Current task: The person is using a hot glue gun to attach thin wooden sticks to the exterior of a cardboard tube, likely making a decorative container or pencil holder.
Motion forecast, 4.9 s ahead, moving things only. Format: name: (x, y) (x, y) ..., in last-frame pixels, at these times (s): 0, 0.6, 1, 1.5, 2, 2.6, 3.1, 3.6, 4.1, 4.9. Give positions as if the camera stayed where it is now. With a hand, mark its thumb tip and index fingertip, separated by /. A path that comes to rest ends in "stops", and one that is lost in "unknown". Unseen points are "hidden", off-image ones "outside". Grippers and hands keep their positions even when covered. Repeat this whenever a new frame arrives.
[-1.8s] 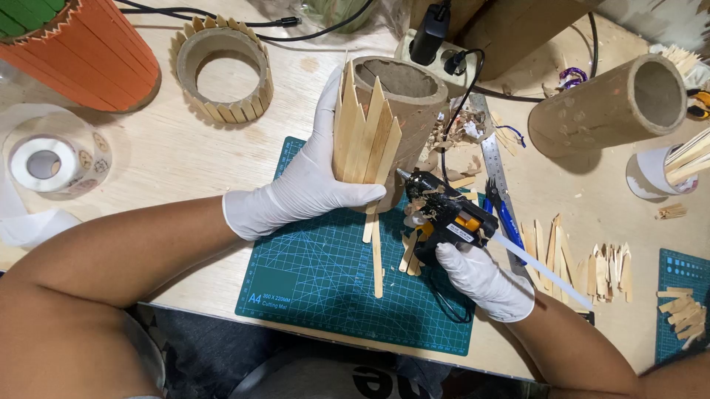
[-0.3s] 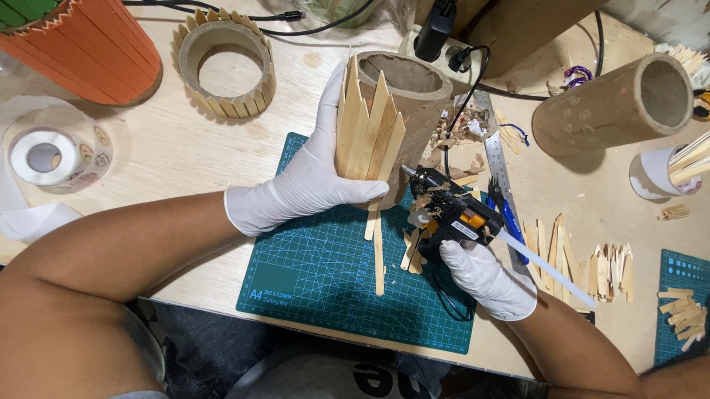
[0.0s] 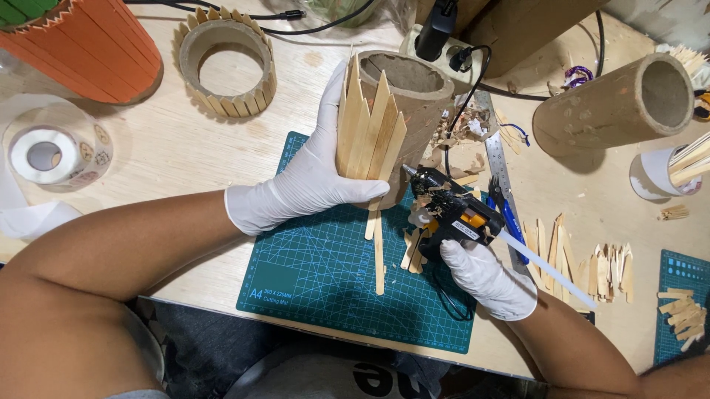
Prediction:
cardboard tube partly covered with pointed sticks: (393, 129) (392, 129) (392, 129) (392, 129) (390, 127) (381, 125) (377, 127) (376, 127) (384, 129) (386, 126)
black hot glue gun: (456, 208) (456, 208) (456, 208) (456, 208) (445, 217) (447, 183) (425, 192) stops
pointed wooden stick: hidden hidden hidden hidden hidden hidden hidden hidden (541, 252) (405, 168)
left hand: (390, 188)/(342, 65) (389, 188)/(345, 65) (390, 188)/(344, 66) (389, 189)/(343, 65) (390, 184)/(341, 64) (383, 175)/(331, 63) (387, 178)/(334, 66) (388, 177)/(342, 65) (386, 181)/(333, 64) (381, 179)/(345, 54)
right hand: (442, 239)/(432, 199) (441, 241)/(430, 196) (441, 240)/(429, 195) (441, 240)/(434, 198) (432, 252)/(419, 230) (456, 202)/(455, 197) (504, 221)/(507, 177) (535, 233)/(534, 219) (543, 234)/(533, 212) (438, 133)/(453, 104)

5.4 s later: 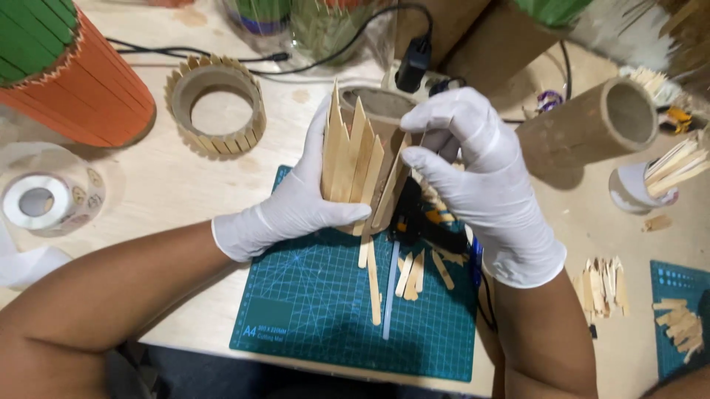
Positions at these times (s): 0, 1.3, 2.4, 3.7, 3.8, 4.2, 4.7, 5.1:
right hand: (400, 149)/(407, 127) (372, 223)/(403, 163) stops

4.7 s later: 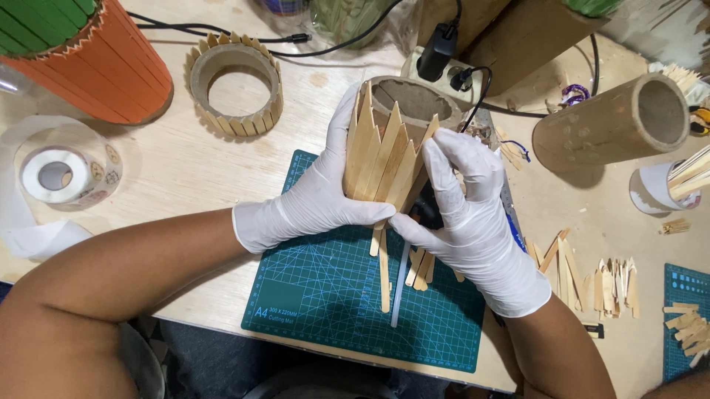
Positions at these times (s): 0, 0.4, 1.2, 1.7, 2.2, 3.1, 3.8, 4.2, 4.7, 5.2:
cardboard tube partly covered with pointed sticks: (397, 150) (399, 149) (393, 149) (394, 151) (395, 152) (398, 154) (392, 154) (394, 161) (393, 162) (382, 155)
black hot glue gun: (424, 209) (424, 209) (424, 209) (424, 209) (424, 209) (424, 209) (424, 209) (424, 209) (424, 209) (438, 205)
pointed wooden stick: (415, 166) (416, 165) (410, 161) (412, 163) (413, 164) (416, 165) (405, 156) (406, 167) (402, 170) (389, 149)
right hand: (388, 206)/(427, 148) (387, 206)/(429, 148) (392, 212)/(448, 140) (389, 211)/(430, 147) (387, 209)/(422, 149) (389, 212)/(428, 147) (411, 194)/(412, 150) (444, 189)/(412, 154) (453, 230)/(463, 188) (455, 224)/(450, 185)

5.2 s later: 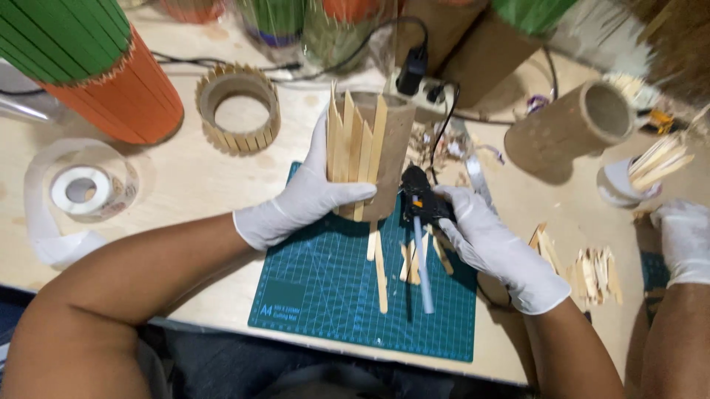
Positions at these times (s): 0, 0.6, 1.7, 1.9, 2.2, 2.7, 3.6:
black hot glue gun: (422, 199) (447, 197) (464, 111) (465, 112) (457, 109) (457, 111) (441, 104)
pointed wooden stick: (374, 150) (379, 154) (398, 172) (399, 171) (394, 170) (400, 175) (392, 171)
left hand: (385, 195)/(339, 101) (384, 191)/(343, 98) (384, 211)/(350, 105) (384, 209)/(346, 105) (382, 202)/(347, 101) (385, 217)/(338, 103) (385, 219)/(339, 109)
right hand: (440, 219)/(433, 185) (421, 219)/(406, 199) (472, 123)/(478, 109) (476, 122)/(477, 108) (479, 116)/(473, 107) (463, 153)/(456, 148) (432, 113)/(435, 98)

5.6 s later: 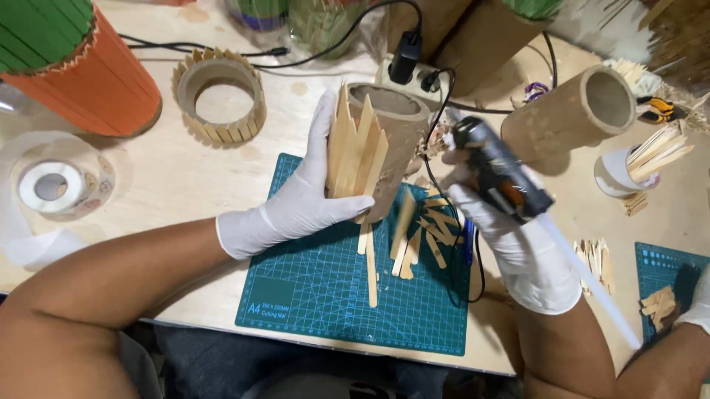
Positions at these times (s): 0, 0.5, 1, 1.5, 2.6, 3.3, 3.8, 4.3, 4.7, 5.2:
cardboard tube partly covered with pointed sticks: (374, 153) (372, 148) (373, 146) (375, 147) (374, 146) (372, 146) (371, 145) (369, 143) (352, 133) (336, 113)
black hot glue gun: (497, 172) (459, 202) (444, 194) (439, 196) (423, 196) (445, 192) (431, 206) (415, 210) stops
left hand: (374, 198)/(325, 92) (371, 195)/(320, 96) (372, 197)/(323, 95) (372, 197)/(323, 95) (372, 196)/(324, 95) (370, 194)/(323, 94) (369, 194)/(322, 96) (368, 190)/(319, 94) (355, 169)/(301, 83) (338, 152)/(277, 66)
right hand: (467, 190)/(471, 167) (428, 219)/(437, 204) (452, 185)/(458, 185) (451, 184)/(452, 192) (416, 217)/(415, 186) (475, 190)/(466, 191) (451, 237)/(451, 203) (392, 248)/(406, 172) (373, 255)/(387, 166) (361, 263)/(370, 167)

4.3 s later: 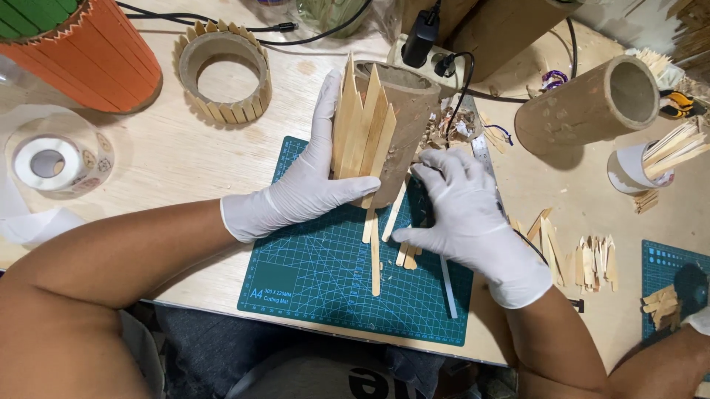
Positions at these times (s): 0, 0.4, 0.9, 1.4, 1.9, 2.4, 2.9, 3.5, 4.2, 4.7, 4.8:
cardboard tube partly covered with pointed sticks: (382, 133) (365, 121) (349, 100) (352, 106) (356, 108) (355, 107) (388, 156) stops
pointed wooden stick: (367, 226) (367, 226) (367, 226) (363, 211) (362, 213) (393, 256) hidden hidden hidden hidden hidden
left hand: (379, 182)/(331, 78) (367, 160)/(312, 66) (351, 141)/(288, 46) (354, 144)/(295, 50) (357, 148)/(297, 54) (357, 147)/(299, 53) (388, 199)/(348, 96) (392, 208)/(352, 97) (395, 211)/(351, 100) stops
right hand: (398, 241)/(416, 164) (378, 247)/(396, 157) (365, 255)/(379, 157) (366, 253)/(367, 164) (365, 252)/(359, 161) (418, 299)/(385, 204) (388, 225)/(428, 147) (389, 215)/(421, 148) (389, 216)/(417, 150) (389, 210)/(413, 155) (389, 209)/(413, 156)

